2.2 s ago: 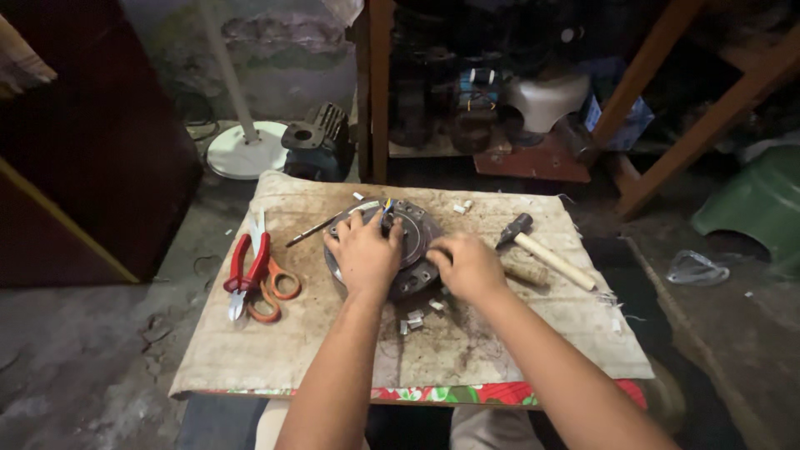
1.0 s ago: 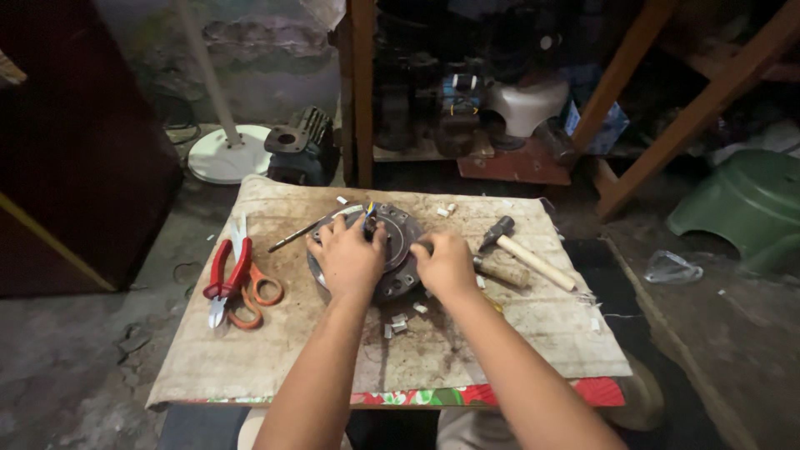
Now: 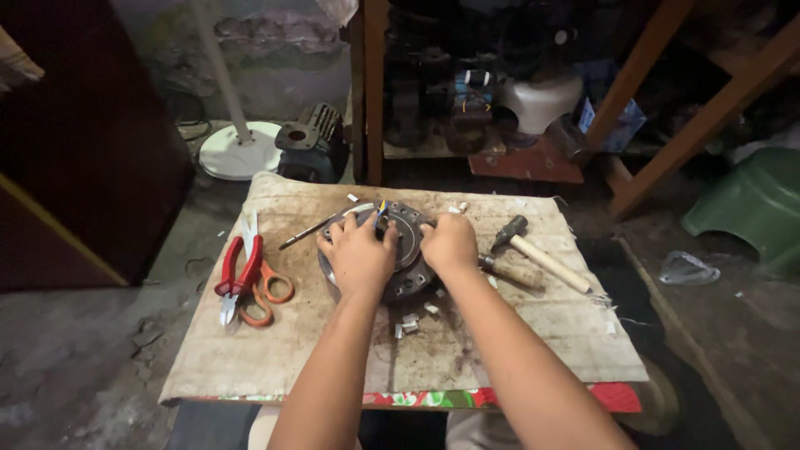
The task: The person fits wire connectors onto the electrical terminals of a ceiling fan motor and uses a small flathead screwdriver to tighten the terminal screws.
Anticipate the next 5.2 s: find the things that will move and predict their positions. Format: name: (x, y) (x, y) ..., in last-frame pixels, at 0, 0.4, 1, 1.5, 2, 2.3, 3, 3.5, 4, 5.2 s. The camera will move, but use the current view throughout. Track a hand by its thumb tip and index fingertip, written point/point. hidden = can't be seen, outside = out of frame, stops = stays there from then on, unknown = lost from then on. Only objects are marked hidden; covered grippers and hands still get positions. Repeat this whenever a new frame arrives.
round dark ceiling fan motor: (380, 251) (381, 254) (386, 233) (394, 249) (389, 221) (389, 241) (383, 252) stops
small dark hand tool: (430, 226) (429, 270) (429, 243) (434, 265) (443, 241) (452, 235) (438, 226) (437, 222) (441, 243) (429, 224)
left hand: (394, 229)/(373, 214) (394, 230)/(374, 215) (405, 237)/(372, 193) (410, 255)/(378, 217) (424, 217)/(384, 165) (417, 215)/(371, 196) (403, 228)/(357, 214) stops
right hand: (422, 227)/(435, 230) (421, 273)/(425, 266) (423, 253)/(433, 248) (430, 274)/(436, 266) (433, 247)/(439, 237) (440, 240)/(444, 231) (431, 229)/(443, 216) (426, 228)/(433, 215) (428, 249)/(436, 238) (422, 226)/(420, 217)

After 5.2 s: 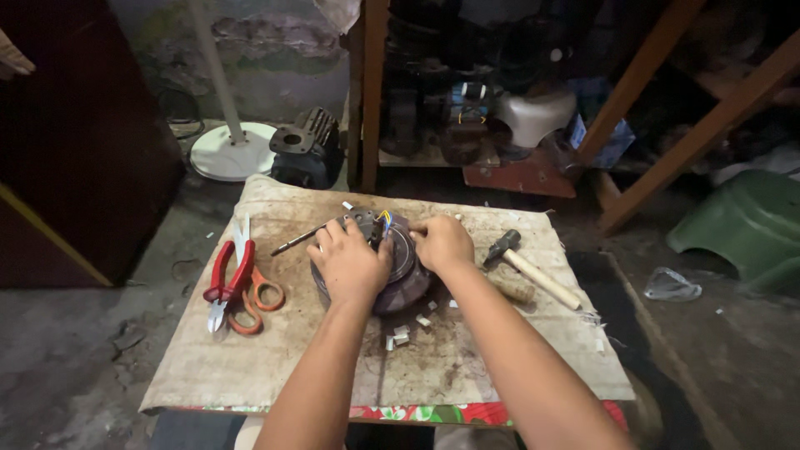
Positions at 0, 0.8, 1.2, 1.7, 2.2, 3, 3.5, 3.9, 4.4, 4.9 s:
small dark hand tool: (419, 233) (422, 240) (424, 245) (424, 253) (426, 287) (421, 247) (425, 224) (442, 251) (429, 235) (435, 235)
left hand: (390, 241)/(346, 222) (388, 244)/(348, 226) (389, 243)/(347, 225) (388, 240)/(346, 224) (387, 242)/(351, 221) (388, 241)/(365, 219) (387, 242)/(366, 217) (390, 244)/(372, 222) (388, 242)/(370, 222) (389, 242)/(373, 229)
right hand: (412, 235)/(410, 225) (414, 242)/(414, 233) (417, 248)/(414, 238) (417, 255)/(415, 244) (415, 286)/(413, 272) (415, 252)/(414, 241) (412, 228)/(411, 217) (433, 257)/(430, 245) (422, 241)/(417, 228) (425, 241)/(420, 228)

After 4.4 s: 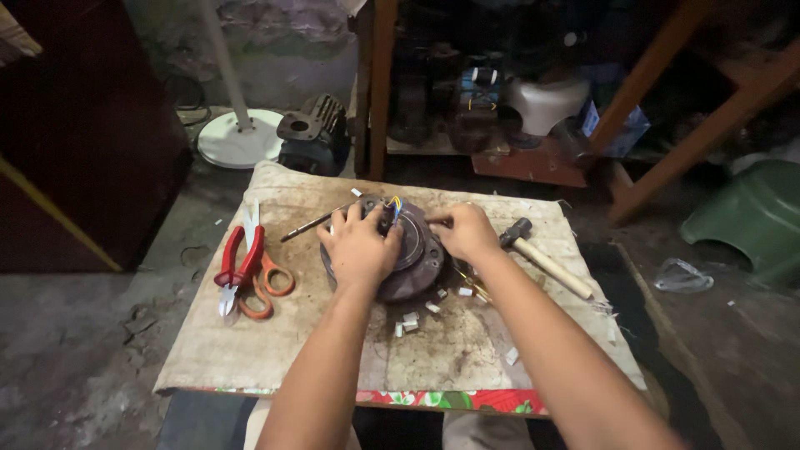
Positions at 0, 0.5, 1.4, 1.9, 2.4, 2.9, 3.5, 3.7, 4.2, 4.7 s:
small dark hand tool: (441, 222) (448, 222) (457, 258) (454, 248) (454, 242) (453, 248) (456, 230) (463, 251) (428, 224) (437, 225)
left hand: (399, 229)/(381, 209) (401, 229)/(384, 216) (402, 233)/(390, 218) (402, 233)/(391, 217) (403, 233)/(390, 217) (402, 235)/(396, 218) (402, 233)/(396, 221) (403, 232)/(397, 220) (404, 232)/(391, 217) (392, 234)/(389, 213)
right hand: (433, 228)/(428, 216) (437, 229)/(432, 215) (447, 266)/(447, 254) (441, 258)/(443, 248) (440, 250)/(442, 240) (440, 259)/(440, 249) (445, 238)/(448, 228) (448, 260)/(448, 249) (418, 220)/(425, 215) (443, 236)/(430, 215)

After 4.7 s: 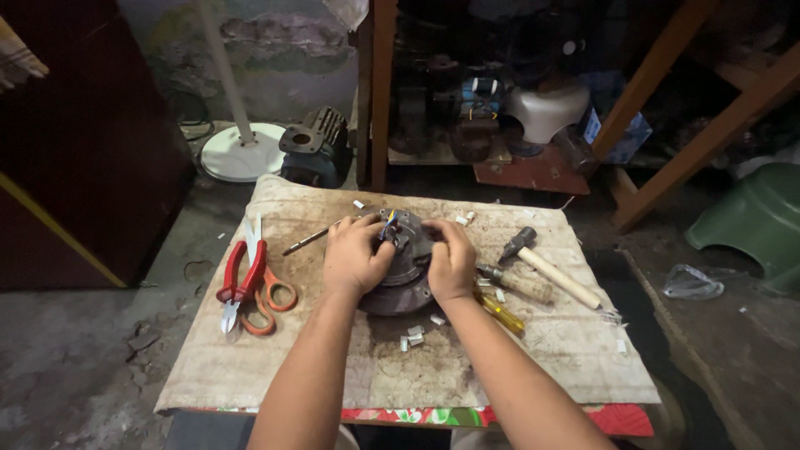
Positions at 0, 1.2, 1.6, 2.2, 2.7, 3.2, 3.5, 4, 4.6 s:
small dark hand tool: (435, 235) (440, 236) (432, 248) (436, 216) (413, 231) (413, 230) (413, 233) (414, 231) (425, 221)
left hand: (390, 244)/(387, 224) (381, 241)/(382, 225) (358, 215)/(360, 224) (367, 222)/(363, 224) (367, 221)/(364, 223) (377, 235)/(367, 233) stops
right hand: (441, 245)/(428, 225) (439, 238)/(429, 230) (418, 251)/(416, 242) (419, 205)/(423, 204) (400, 234)/(406, 225) (401, 231)/(405, 226) (401, 239)/(406, 234) (402, 234)/(407, 230) (412, 224)/(418, 222)

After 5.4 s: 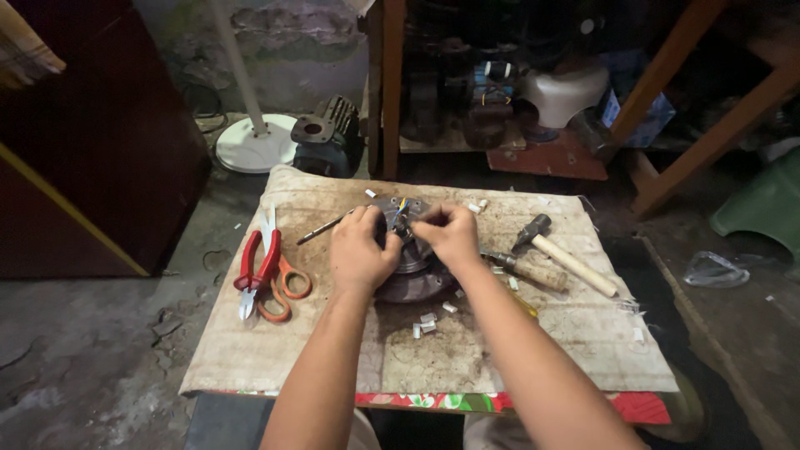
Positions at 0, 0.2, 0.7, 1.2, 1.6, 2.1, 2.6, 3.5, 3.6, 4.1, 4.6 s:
small dark hand tool: (430, 220) (429, 217) (425, 213) (447, 218) (443, 205) (441, 215) (441, 212) (430, 231) (432, 221) (429, 236) (427, 236)
left hand: (393, 234)/(381, 217) (391, 233)/(380, 223) (388, 234)/(379, 223) (387, 227)/(384, 205) (394, 233)/(370, 215) (393, 235)/(378, 218) (381, 222)/(373, 206) stops
right hand: (415, 226)/(420, 224) (413, 218)/(419, 216) (412, 216)/(415, 212) (430, 218)/(438, 217) (431, 204)/(439, 199) (430, 213)/(436, 210) (429, 211)/(432, 204) (411, 232)/(417, 230) (416, 221)/(423, 220) (411, 238)/(415, 234) (409, 236)/(415, 235)

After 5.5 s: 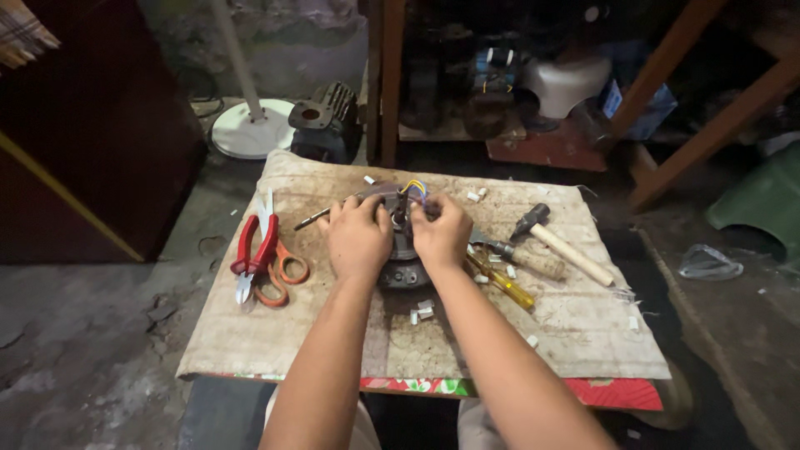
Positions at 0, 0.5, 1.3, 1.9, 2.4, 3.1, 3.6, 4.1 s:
small dark hand tool: (430, 209) (456, 212) (428, 215) (427, 217) (451, 210) (435, 220) (420, 221) (421, 222)
right hand: (415, 204)/(424, 203) (444, 195)/(450, 195) (414, 214)/(417, 213) (412, 216)/(416, 214) (437, 208)/(448, 197) (428, 216)/(428, 208) (407, 219)/(411, 212) (405, 221)/(410, 215)

